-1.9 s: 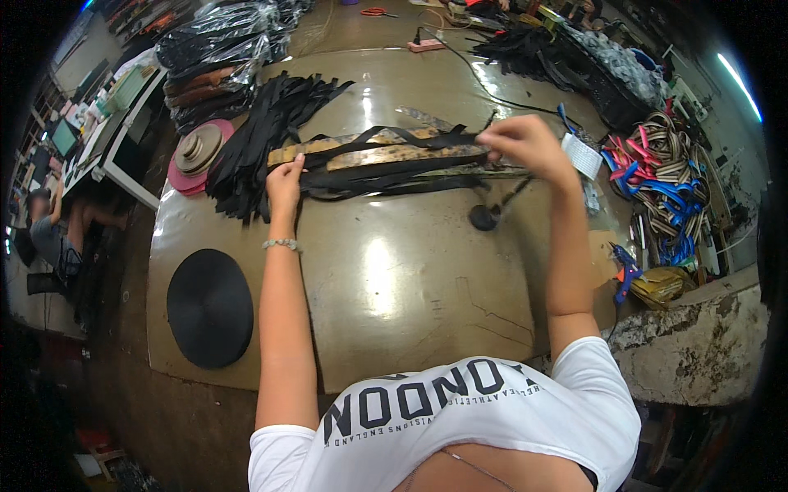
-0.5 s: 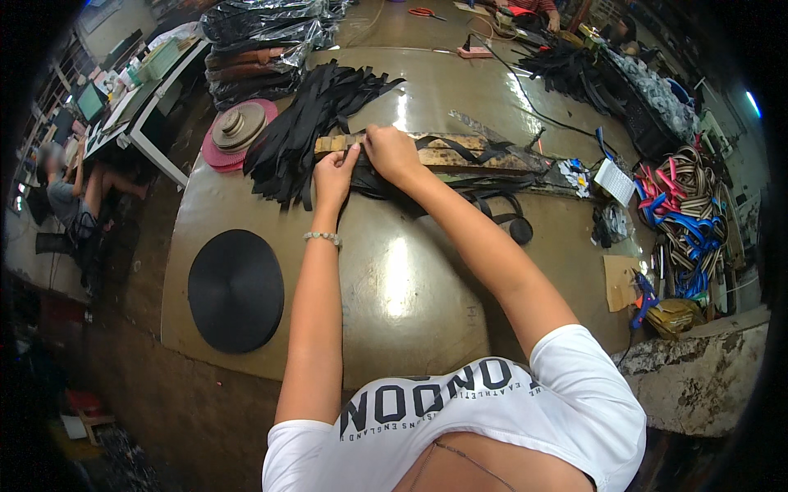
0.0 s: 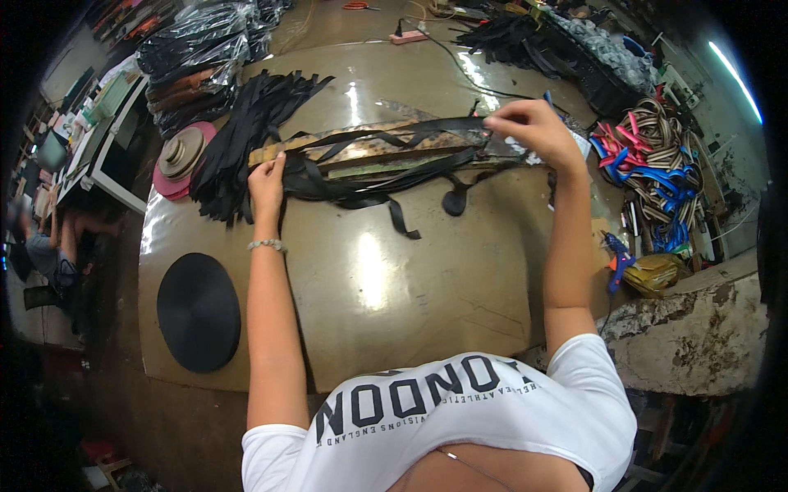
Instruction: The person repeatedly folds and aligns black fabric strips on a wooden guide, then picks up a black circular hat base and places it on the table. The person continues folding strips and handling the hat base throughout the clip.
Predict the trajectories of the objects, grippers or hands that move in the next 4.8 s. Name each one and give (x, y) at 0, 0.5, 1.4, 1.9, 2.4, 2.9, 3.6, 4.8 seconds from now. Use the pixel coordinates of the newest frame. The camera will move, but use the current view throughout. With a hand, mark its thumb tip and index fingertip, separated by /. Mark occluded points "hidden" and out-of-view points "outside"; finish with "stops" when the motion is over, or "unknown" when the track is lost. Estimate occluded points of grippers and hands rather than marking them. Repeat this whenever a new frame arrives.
black webbing strap with coiled end: (388, 132) (387, 136) (292, 145) (333, 140) (389, 132) (382, 140) (290, 152) (389, 135)
right hand: (484, 125)/(484, 126) (488, 139)/(493, 144) (295, 144)/(304, 140) (377, 138)/(373, 128) (487, 127)/(493, 133) (494, 143)/(499, 151) (291, 149)/(298, 151) (489, 138)/(493, 145)

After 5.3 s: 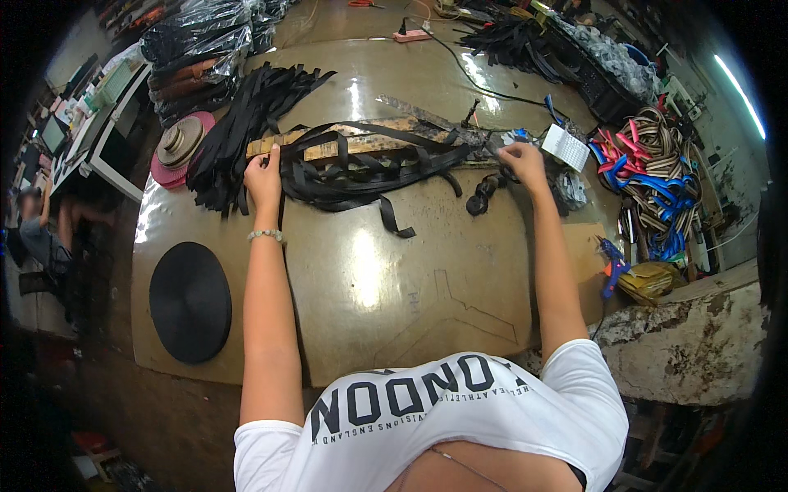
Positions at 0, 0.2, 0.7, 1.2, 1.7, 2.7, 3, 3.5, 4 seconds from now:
black webbing strap with coiled end: (495, 172) (503, 132) (288, 138) (360, 126) (388, 132) (292, 139) (303, 135) (389, 130) (389, 132)
right hand: (502, 146)/(506, 147) (495, 119)/(496, 117) (294, 140)/(302, 135) (436, 122)/(438, 121) (486, 137)/(488, 146) (290, 140)/(300, 136) (323, 132)/(329, 124) (490, 119)/(497, 126) (487, 140)/(490, 145)

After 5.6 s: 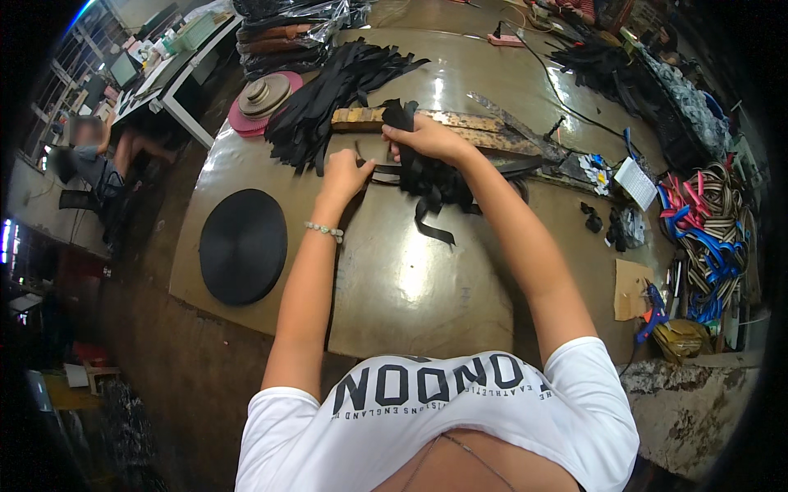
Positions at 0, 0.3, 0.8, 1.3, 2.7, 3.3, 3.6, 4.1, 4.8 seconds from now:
large black webbing roll: (243, 246) (243, 246) (243, 246) (243, 246) (243, 246) (243, 246) (243, 246) (254, 242) (572, 280)
bundle of cut black strips: (433, 176) (427, 179) (446, 180) (407, 180) (289, 117) (330, 99) (307, 99) hidden hidden
left hand: (380, 162)/(356, 170) (369, 147)/(359, 161) (328, 153)/(338, 161) (388, 96)/(407, 99) (147, 99)/(181, 134) (313, 154)/(309, 136) (290, 176)/(296, 127) (223, 246)/(210, 236) (544, 271)/(590, 204)
right hand: (385, 133)/(390, 141) (371, 144)/(384, 144) (377, 166)/(383, 158) (362, 123)/(361, 135) (372, 126)/(369, 119) (364, 53)/(347, 37) (350, 37)/(347, 21) (298, 235)/(314, 234) (585, 273)/(587, 256)

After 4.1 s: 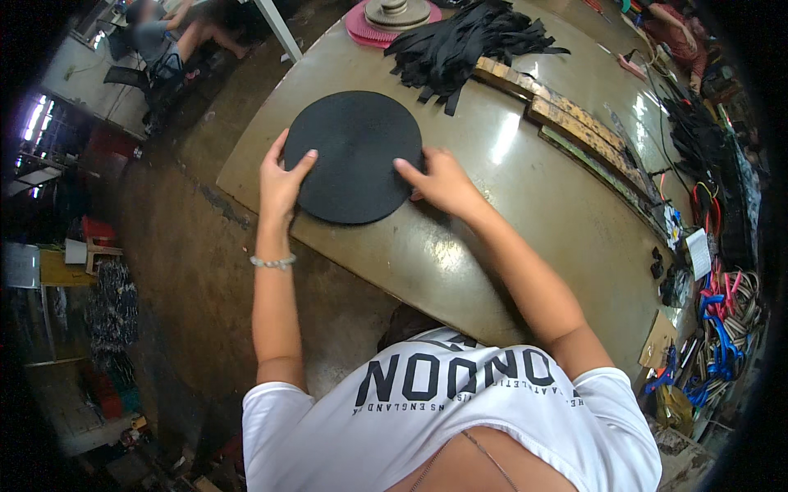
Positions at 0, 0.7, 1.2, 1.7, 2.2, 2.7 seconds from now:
large black webbing roll: (352, 156) (671, 319) (678, 313) (680, 313) (673, 298) (664, 290)
left hand: (309, 150)/(292, 134) (643, 300)/(695, 264) (644, 300)/(689, 276) (656, 294)/(664, 285) (646, 286)/(649, 278) (636, 256)/(640, 250)
right hand: (404, 166)/(417, 171) (664, 315)/(672, 302) (670, 304)/(676, 299) (668, 307)/(675, 294) (718, 251)/(717, 252) (700, 249)/(704, 242)

